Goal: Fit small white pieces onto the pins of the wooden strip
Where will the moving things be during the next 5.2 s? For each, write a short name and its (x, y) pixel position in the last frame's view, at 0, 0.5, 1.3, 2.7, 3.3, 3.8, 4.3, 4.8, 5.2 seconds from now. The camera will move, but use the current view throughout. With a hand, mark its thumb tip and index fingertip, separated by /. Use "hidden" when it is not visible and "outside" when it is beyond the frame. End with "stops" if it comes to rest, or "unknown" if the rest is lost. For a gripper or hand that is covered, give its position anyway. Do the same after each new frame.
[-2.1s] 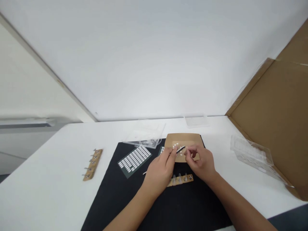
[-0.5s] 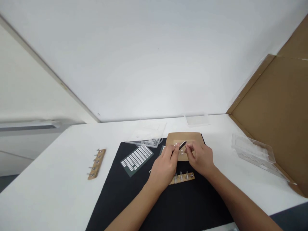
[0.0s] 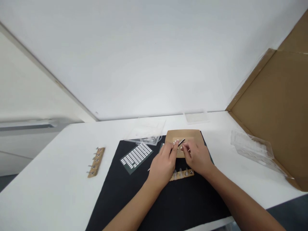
left hand: (172, 152)/(179, 141) (172, 153)/(180, 141) (174, 151)/(179, 142) (175, 152)/(179, 145) (172, 149)/(177, 146) (173, 149)/(177, 145) (175, 148)/(176, 147) stops

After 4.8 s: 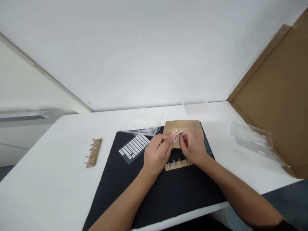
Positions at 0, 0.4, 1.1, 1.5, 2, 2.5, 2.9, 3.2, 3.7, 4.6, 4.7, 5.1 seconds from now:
black curved nail file: (171, 138) (170, 138) (169, 140) (169, 140) (169, 140) (169, 138) (169, 139) (153, 141) (133, 134) (161, 139) stops
left hand: (173, 139)/(175, 139) (173, 140)/(175, 138) (173, 140)/(176, 138) (174, 140)/(177, 137) (174, 140)/(176, 137) (173, 140)/(175, 138) (173, 140)/(175, 138) (157, 136)/(161, 136) (123, 129)/(130, 124) (160, 136)/(160, 133) (160, 136)/(160, 133) (159, 137)/(158, 133)
right hand: (180, 137)/(181, 139) (181, 139)/(182, 142) (181, 137)/(183, 140) (180, 137)/(183, 140) (179, 138)/(181, 141) (181, 136)/(183, 139) (182, 135)/(184, 138) (186, 133)/(188, 137) (180, 140)/(182, 143) (182, 136)/(183, 139) stops

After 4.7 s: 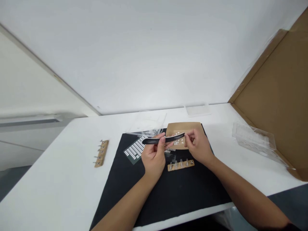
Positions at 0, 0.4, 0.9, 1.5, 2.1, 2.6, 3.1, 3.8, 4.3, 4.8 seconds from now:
black curved nail file: (164, 140) (162, 141) (129, 133) (150, 146) stops
left hand: (163, 137)/(163, 134) (162, 138)/(161, 135) (136, 127)/(138, 133) (158, 136)/(155, 135) (177, 147)/(183, 148) (185, 153)/(188, 151) (185, 154)/(183, 153) (185, 152)/(183, 152) (186, 154)/(186, 155) (192, 172)/(186, 164)
right hand: (184, 136)/(186, 139) (184, 138)/(185, 141) (188, 134)/(189, 136) (182, 143)/(184, 145) (182, 150)/(187, 155) (184, 156)/(186, 158) (179, 156)/(181, 150) (180, 155)/(182, 149) (187, 161)/(191, 154) (195, 170)/(192, 160)

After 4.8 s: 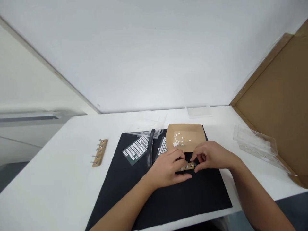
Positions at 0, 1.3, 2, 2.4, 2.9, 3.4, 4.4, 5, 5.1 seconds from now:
left hand: (192, 176)/(186, 167) (190, 172)/(185, 167) (191, 171)/(193, 166) (191, 172)/(189, 163) (191, 171)/(188, 163) (190, 172)/(189, 157) (189, 169)/(188, 166) stops
right hand: (195, 174)/(192, 163) (192, 175)/(192, 165) (192, 174)/(195, 165) (193, 165)/(191, 166) (192, 164)/(192, 166) (194, 171)/(188, 164) stops

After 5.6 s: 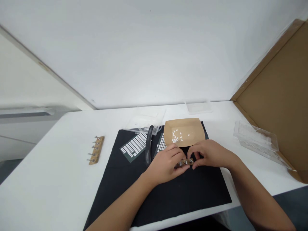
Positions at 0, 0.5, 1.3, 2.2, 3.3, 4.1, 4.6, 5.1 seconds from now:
wooden strip with pins: (182, 163) (182, 163) (182, 163) (187, 167) (192, 170) (196, 169) (195, 173) (196, 176)
left hand: (189, 165)/(185, 162) (188, 169)/(184, 161) (182, 169)/(181, 160) (183, 170)/(186, 159) (190, 174)/(192, 165) (193, 179)/(190, 166) (190, 183)/(183, 174) (191, 186)/(185, 173)
right hand: (193, 169)/(190, 161) (193, 170)/(191, 160) (190, 170)/(188, 158) (201, 176)/(200, 156) (196, 174)/(196, 167) (200, 173)/(199, 166) (199, 176)/(197, 169) (200, 181)/(201, 173)

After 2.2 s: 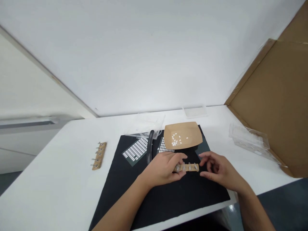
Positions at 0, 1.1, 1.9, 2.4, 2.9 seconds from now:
wooden strip with pins: (187, 167) (192, 170) (195, 168) (194, 172) (195, 175)
left hand: (183, 171)/(185, 160) (189, 173)/(191, 165) (192, 178)/(189, 166) (190, 181)/(183, 174) (191, 185)/(185, 173)
right hand: (200, 175)/(198, 157) (196, 174)/(195, 168) (199, 172)/(198, 167) (198, 175)/(197, 169) (199, 179)/(200, 172)

